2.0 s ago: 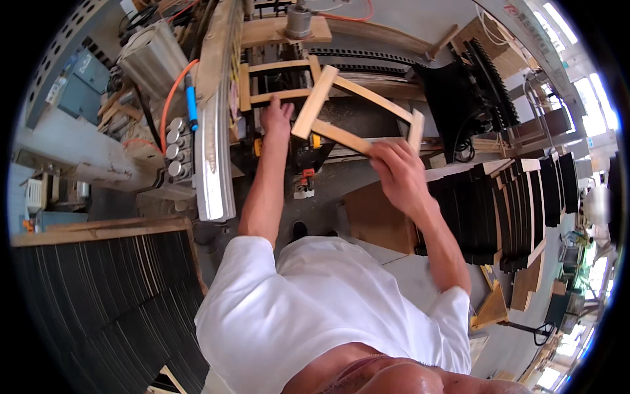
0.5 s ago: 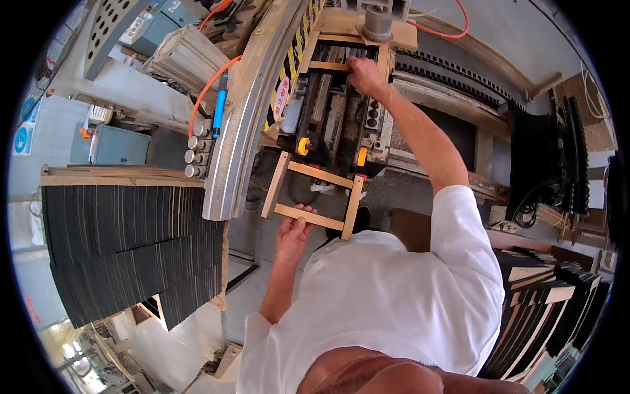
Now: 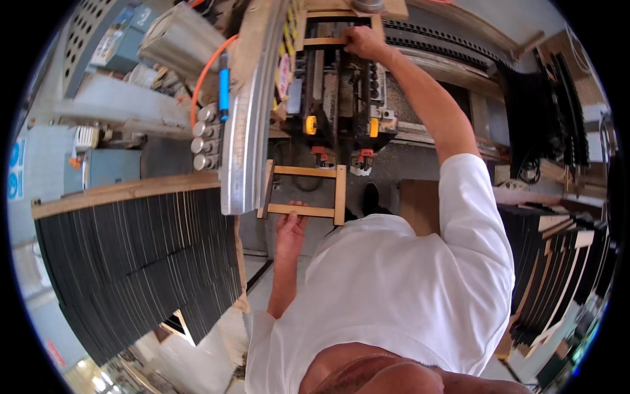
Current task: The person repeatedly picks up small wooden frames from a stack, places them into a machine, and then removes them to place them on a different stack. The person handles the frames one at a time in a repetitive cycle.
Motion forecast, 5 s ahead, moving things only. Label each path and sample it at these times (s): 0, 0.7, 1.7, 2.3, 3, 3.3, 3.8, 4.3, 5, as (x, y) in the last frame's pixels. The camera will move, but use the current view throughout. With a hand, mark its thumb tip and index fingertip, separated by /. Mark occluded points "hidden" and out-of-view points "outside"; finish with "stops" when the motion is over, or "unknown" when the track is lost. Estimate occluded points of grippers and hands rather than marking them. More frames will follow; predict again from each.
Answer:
small wooden frame: (302, 193) (305, 199) (255, 283) (181, 326) (171, 337) (169, 330) (165, 319) (174, 331) (174, 331)
small wooden frame: hidden hidden hidden hidden hidden hidden hidden (548, 335) (580, 290)
left hand: (294, 213)/(293, 203) (297, 217)/(295, 209) (254, 297)/(249, 289) (176, 338)/(177, 332) (191, 326)/(180, 325) (183, 319)/(173, 317) (186, 315)/(174, 312) (290, 248)/(288, 239) (331, 35)/(329, 45)
right hand: (347, 47)/(345, 40) (343, 49)/(339, 38) (350, 39)/(346, 30) (298, 154)/(297, 149) (328, 217)/(326, 212) (335, 216)/(333, 212) (357, 222)/(357, 215) (493, 293)/(511, 294) (550, 317)/(557, 313)

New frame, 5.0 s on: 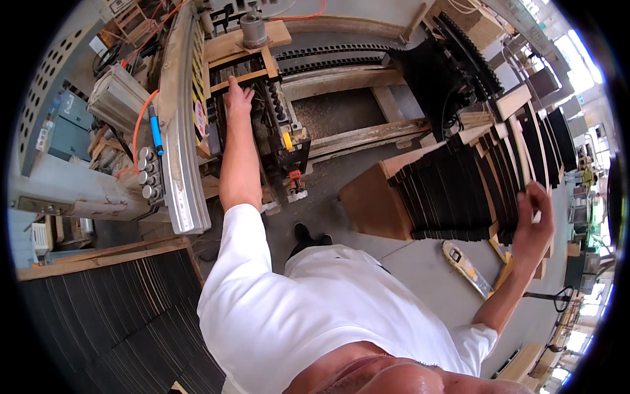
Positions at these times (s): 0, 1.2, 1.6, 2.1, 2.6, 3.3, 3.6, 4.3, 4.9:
small wooden frame: (239, 69) (256, 132) (269, 178) (257, 210) (247, 232) (254, 234) (251, 238) outside (171, 385)
small wooden frame: (532, 153) (244, 87) (235, 75) (233, 72) (235, 72) (230, 73) (232, 72) (229, 73) (239, 70)
left hand: (231, 79)/(232, 89) (258, 152)/(253, 144) (273, 208)/(265, 198) (261, 237)/(255, 227) (252, 254)/(245, 247) (262, 250)/(255, 245) (262, 250)/(254, 246) outside outside
right hand: (522, 195)/(527, 186) (260, 104)/(255, 97) (249, 89)/(242, 85) (244, 86)/(240, 81) (246, 82)/(237, 79) (245, 85)/(235, 78) (250, 80)/(239, 70) (239, 71)/(238, 62) (259, 223)/(253, 217)

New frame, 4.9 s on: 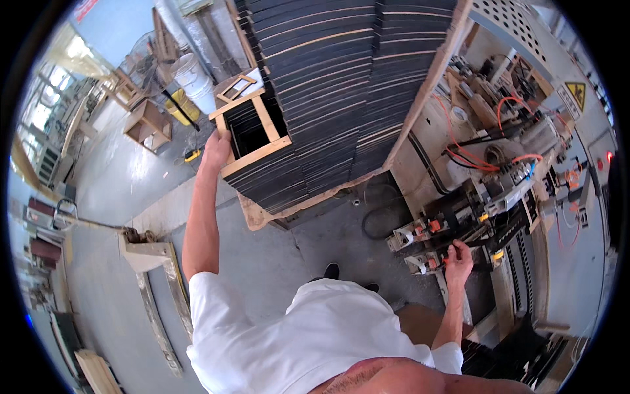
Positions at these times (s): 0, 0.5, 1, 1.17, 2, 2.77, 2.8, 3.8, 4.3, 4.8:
small wooden frame: (250, 131) (264, 136) stops
small wooden frame: (530, 209) (530, 209) (530, 209) (530, 209) (524, 203) (514, 223) (514, 222) (472, 247) (437, 233) (432, 234)
small wooden frame: hidden outside outside outside (538, 312) (530, 228) (530, 228) (531, 211) (534, 204) (537, 209)
left hand: (225, 132)/(225, 133) (383, 212)/(389, 209) (452, 266)/(454, 263) (465, 264)/(466, 262) (519, 194)/(510, 200) (497, 230)/(501, 228) (497, 230)/(500, 228) (449, 253)/(451, 246) (417, 237)/(417, 231) (414, 236)/(413, 230)
right hand: (453, 246)/(456, 241) (493, 302)/(506, 297) outside outside (499, 335)/(509, 332) (505, 242)/(511, 236) (505, 242)/(511, 235) (509, 216)/(512, 210) (517, 208)/(520, 201) (517, 208)/(520, 200)

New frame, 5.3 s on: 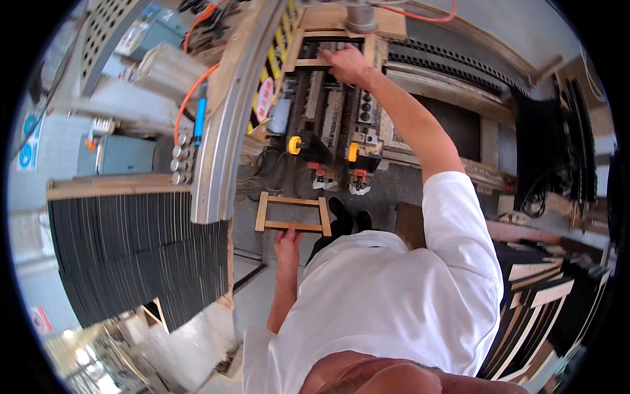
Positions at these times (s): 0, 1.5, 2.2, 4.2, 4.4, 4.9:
small wooden frame: (292, 214) (157, 305) (152, 317) stops
small wooden frame: (330, 50) (228, 182) (228, 182) (300, 128) (291, 131) (301, 188)
small wooden frame: hidden hidden hidden (333, 106) (327, 105) (328, 64)
left hand: (291, 227)/(290, 222) (155, 320)/(157, 314) (179, 311)/(177, 305) (329, 133)/(331, 122) (324, 135)/(326, 124) (312, 202)/(313, 188)
right hand: (334, 70)/(324, 54) (292, 169)/(292, 157) (298, 250)/(296, 239) (349, 140)/(346, 131) (340, 136)/(338, 126) (340, 87)/(334, 79)

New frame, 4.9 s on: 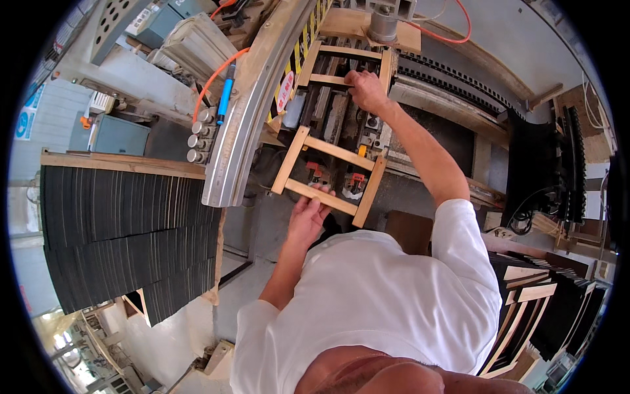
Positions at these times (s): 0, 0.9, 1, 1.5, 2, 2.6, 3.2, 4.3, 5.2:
small wooden frame: (329, 177) (284, 201) (281, 201) (282, 201) (297, 208) (301, 205) (297, 212) (184, 310) (130, 297)
small wooden frame: (345, 67) (347, 56) (347, 54) (347, 57) (351, 58) (353, 57) (348, 55) (341, 65) (341, 65)
left hand: (316, 199)/(319, 185) (279, 217)/(283, 208) (276, 218)/(280, 210) (274, 215)/(275, 207) (283, 221)/(283, 214) (290, 220)/(291, 214) (291, 223)/(291, 219) (177, 331)/(173, 320) (126, 300)/(123, 301)
right hand: (354, 90)/(349, 82) (361, 74)/(356, 67) (359, 71)/(353, 64) (353, 72)/(350, 63) (348, 71)/(342, 65) (350, 72)/(344, 63) (352, 72)/(345, 63) (292, 163)/(294, 157) (284, 267)/(282, 258)

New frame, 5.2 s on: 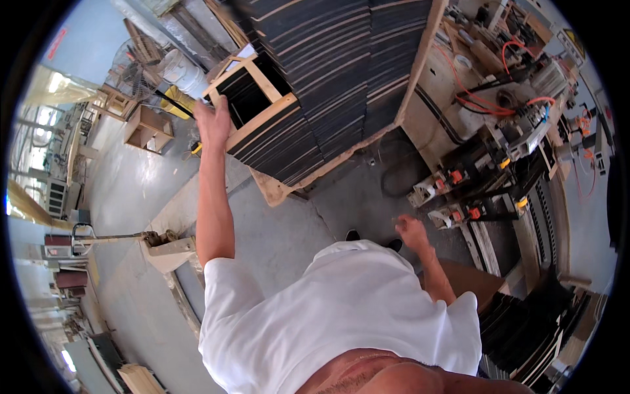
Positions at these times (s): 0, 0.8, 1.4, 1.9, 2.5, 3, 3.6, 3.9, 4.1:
small wooden frame: (247, 97) (259, 110) stops
small wooden frame: (557, 148) (557, 148) (557, 148) (543, 152) (546, 170) (545, 185) (529, 193) (515, 184) (504, 179)
small wooden frame: (541, 361) (541, 361) (542, 362) (576, 291) (533, 172) (536, 157) (533, 151) (531, 146) hidden
left hand: (226, 96)/(211, 96) (359, 129)/(351, 113) (531, 162)/(523, 164) (528, 152)/(523, 154) (517, 181)/(521, 177) (503, 191)/(505, 183) (480, 206)/(483, 196) (466, 196)/(468, 187) (455, 192)/(457, 182)
right hand: (398, 227)/(401, 219) (461, 246)/(466, 236) (530, 372)/(533, 374) (554, 314)/(561, 311) (527, 188)/(533, 185) (533, 171)/(535, 166) (531, 164)/(532, 157) (535, 159)/(536, 156) (536, 157)/(538, 154)

